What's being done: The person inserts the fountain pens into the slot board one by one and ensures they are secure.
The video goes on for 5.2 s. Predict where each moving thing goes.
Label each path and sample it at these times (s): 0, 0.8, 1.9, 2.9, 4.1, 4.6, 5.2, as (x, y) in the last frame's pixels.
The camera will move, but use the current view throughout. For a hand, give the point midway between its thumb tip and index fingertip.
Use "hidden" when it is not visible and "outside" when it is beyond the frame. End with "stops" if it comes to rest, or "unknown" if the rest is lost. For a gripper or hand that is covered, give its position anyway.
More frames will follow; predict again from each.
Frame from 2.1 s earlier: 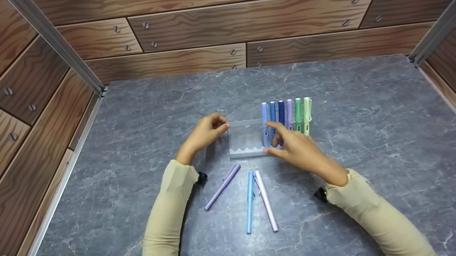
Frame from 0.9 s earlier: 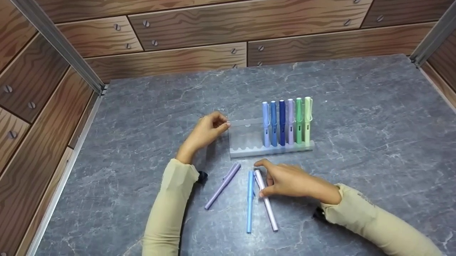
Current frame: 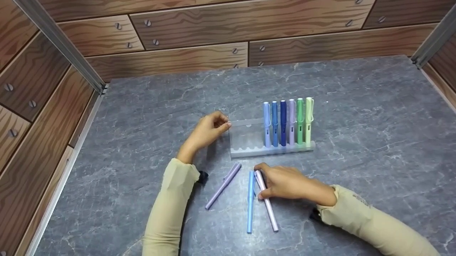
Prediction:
pale lilac fountain pen: (267, 201) (272, 200) (271, 185) (265, 148) (263, 128) stops
right hand: (263, 185) (267, 185) (269, 170) (269, 136) (269, 118) (268, 121) (266, 124)

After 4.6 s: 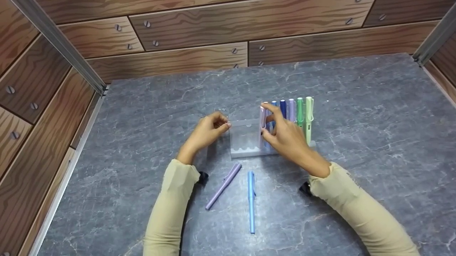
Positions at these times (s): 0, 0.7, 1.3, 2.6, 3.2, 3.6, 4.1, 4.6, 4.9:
right hand: (268, 121) (266, 123) (265, 120) (264, 130) (258, 161) (256, 174) (259, 182) stops

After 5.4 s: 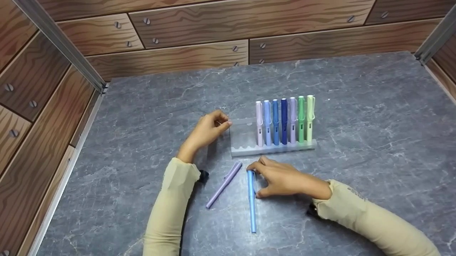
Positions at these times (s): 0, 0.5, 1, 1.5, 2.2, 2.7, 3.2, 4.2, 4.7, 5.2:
sky blue fountain pen: (252, 201) (254, 200) (260, 196) (264, 187) (264, 174) (262, 159) (259, 144) (257, 129) stops
right hand: (258, 185) (259, 183) (262, 179) (265, 171) (268, 158) (268, 146) (265, 133) (265, 120) (264, 118) (261, 120)

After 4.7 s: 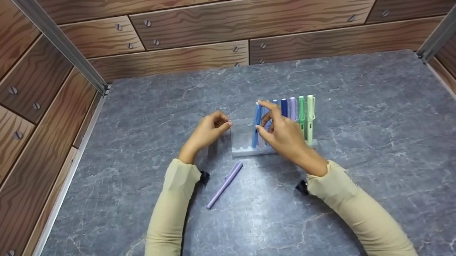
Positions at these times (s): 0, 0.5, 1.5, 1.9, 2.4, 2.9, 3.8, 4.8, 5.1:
right hand: (264, 119) (261, 120) (258, 121) (258, 120) (261, 119) (259, 126) (249, 147) (239, 172) (240, 176)

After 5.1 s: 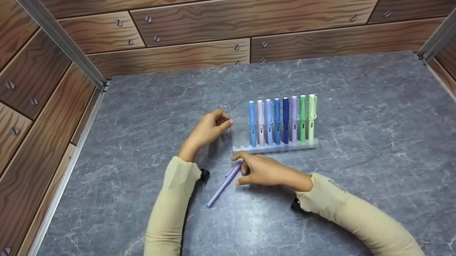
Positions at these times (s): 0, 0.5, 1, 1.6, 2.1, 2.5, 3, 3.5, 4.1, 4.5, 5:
purple fountain pen: (225, 183) (225, 184) (229, 186) (230, 189) (225, 186) (225, 186) (228, 190) (236, 191) (238, 190) (244, 192) (244, 193)

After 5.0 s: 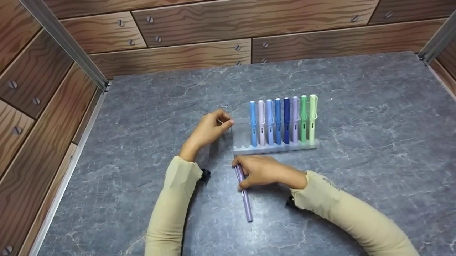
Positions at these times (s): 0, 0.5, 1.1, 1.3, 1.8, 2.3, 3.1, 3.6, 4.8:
purple fountain pen: (244, 193) (246, 192) (247, 187) (248, 180) (252, 159) (255, 144) (249, 123) (246, 124) (247, 126)
right hand: (242, 179) (244, 178) (246, 171) (247, 164) (253, 145) (257, 130) (255, 116) (252, 118) (252, 120)

